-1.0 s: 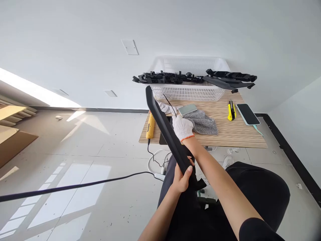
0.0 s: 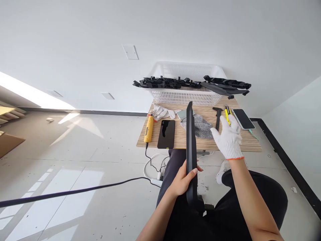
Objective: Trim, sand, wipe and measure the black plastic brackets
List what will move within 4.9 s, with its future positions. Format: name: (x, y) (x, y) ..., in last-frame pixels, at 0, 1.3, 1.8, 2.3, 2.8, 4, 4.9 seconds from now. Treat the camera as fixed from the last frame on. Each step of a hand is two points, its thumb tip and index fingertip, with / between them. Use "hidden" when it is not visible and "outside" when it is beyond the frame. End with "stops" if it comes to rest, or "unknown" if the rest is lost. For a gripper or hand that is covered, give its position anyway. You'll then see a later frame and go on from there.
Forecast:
long black plastic bracket: (191, 154) (186, 158) (185, 157) (193, 163) (191, 160) (192, 154) (197, 165)
grey cloth: (202, 127) (197, 126) (199, 125) (201, 129) (190, 144) (200, 117) (200, 124)
left hand: (196, 168)/(198, 163) (195, 173)/(194, 165) (194, 176)/(193, 168) (199, 171)/(198, 168) (199, 170)/(198, 169) (197, 165)/(198, 166) (204, 164)/(202, 156)
right hand: (212, 128)/(222, 116) (189, 131)/(193, 122) (207, 113)/(201, 118) (197, 143)/(191, 132) (195, 143)/(190, 138) (188, 123)/(190, 114) (191, 142)/(196, 127)

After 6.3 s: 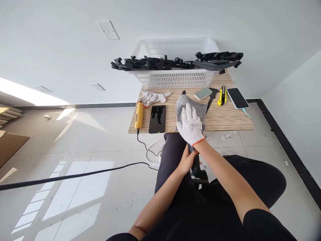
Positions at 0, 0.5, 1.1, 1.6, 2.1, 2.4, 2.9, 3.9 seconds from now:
long black plastic bracket: (192, 149) (189, 133) (190, 143) (188, 120) (190, 117) (188, 106) (193, 147) (192, 128)
grey cloth: (190, 106) (189, 96) (191, 104) (197, 137) (193, 128) (193, 118) (191, 104) (194, 144)
left hand: (199, 149)/(196, 145) (196, 144)/(196, 142) (196, 147)/(195, 144) (198, 151)/(198, 144) (206, 157)/(203, 150) (203, 153)/(205, 147) (203, 151)/(197, 141) (200, 156)/(200, 154)
right hand: (179, 122)/(183, 108) (178, 99)/(185, 90) (181, 116)/(182, 107) (189, 152)/(186, 142) (183, 138)/(187, 125) (184, 126)/(188, 117) (179, 104)/(183, 94) (192, 152)/(191, 146)

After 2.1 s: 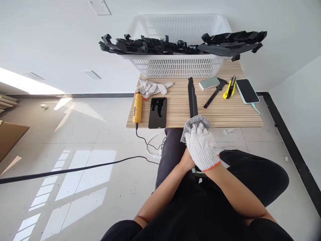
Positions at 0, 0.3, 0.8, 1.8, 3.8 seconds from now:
long black plastic bracket: (194, 111) (192, 99) (196, 143) (195, 123) (193, 120)
grey cloth: (197, 124) (197, 112) (196, 97) (197, 140) (195, 140)
left hand: (209, 156)/(207, 148) (207, 151)/(209, 145) (207, 148)/(200, 138) (202, 153)/(202, 150) (206, 154)/(207, 151)
right hand: (186, 134)/(190, 121) (187, 121)/(192, 111) (182, 96)/(187, 85) (194, 149)/(193, 143) (195, 150)/(192, 140)

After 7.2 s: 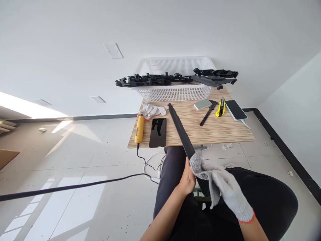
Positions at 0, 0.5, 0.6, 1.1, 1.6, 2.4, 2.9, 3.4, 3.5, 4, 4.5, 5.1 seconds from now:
long black plastic bracket: (187, 146) (172, 136) (167, 139) (172, 129) (162, 138) (157, 146) (167, 150) (159, 155) (160, 158) (166, 159) (169, 156) (172, 151)
grey cloth: (205, 171) (201, 169) (202, 167) (210, 157) (210, 156) (210, 156) (221, 152) (209, 142) (211, 142) (218, 145) (225, 147) (228, 154)
left hand: (193, 164)/(195, 151) (203, 171)/(194, 155) (203, 170)/(195, 157) (207, 157)/(201, 147) (201, 158)/(193, 148) (188, 150)/(182, 151) (196, 156)/(193, 147) (187, 148)/(192, 149) (186, 148)/(193, 149) (191, 154)/(192, 155) (199, 160)/(197, 159) (202, 160)/(200, 158)
right hand: (213, 169)/(203, 173) (202, 178)/(198, 163) (203, 176)/(198, 163) (212, 167)/(209, 159) (211, 153)/(208, 146) (212, 151)/(212, 154) (218, 151)/(219, 147) (195, 151)/(206, 138) (198, 147)/(210, 134) unknown

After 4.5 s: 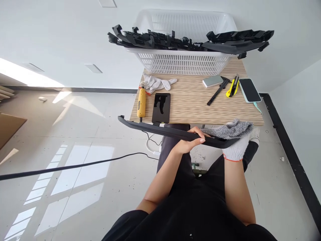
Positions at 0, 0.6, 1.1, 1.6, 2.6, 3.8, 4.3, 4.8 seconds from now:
long black plastic bracket: (173, 133) (176, 128) (176, 133) (174, 137) (172, 139) (166, 142) (168, 139) (168, 142)
grey cloth: (231, 130) (233, 137) (228, 136) (222, 135) (238, 128) hidden hidden (224, 134)
left hand: (204, 140)/(201, 138) (207, 139)/(204, 138) (210, 147)/(208, 145) (215, 145)/(213, 142) (211, 142)/(210, 142) (211, 147)/(211, 142) (211, 145)/(210, 140) (209, 147)/(208, 141)
right hand: (247, 123)/(231, 124) (250, 129)/(242, 140) unknown

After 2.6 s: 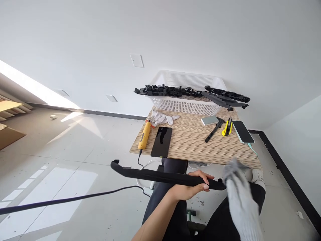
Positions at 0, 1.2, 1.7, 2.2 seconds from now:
long black plastic bracket: (168, 178) (162, 181) (164, 178) (164, 182)
grey cloth: (236, 171) hidden hidden (223, 175)

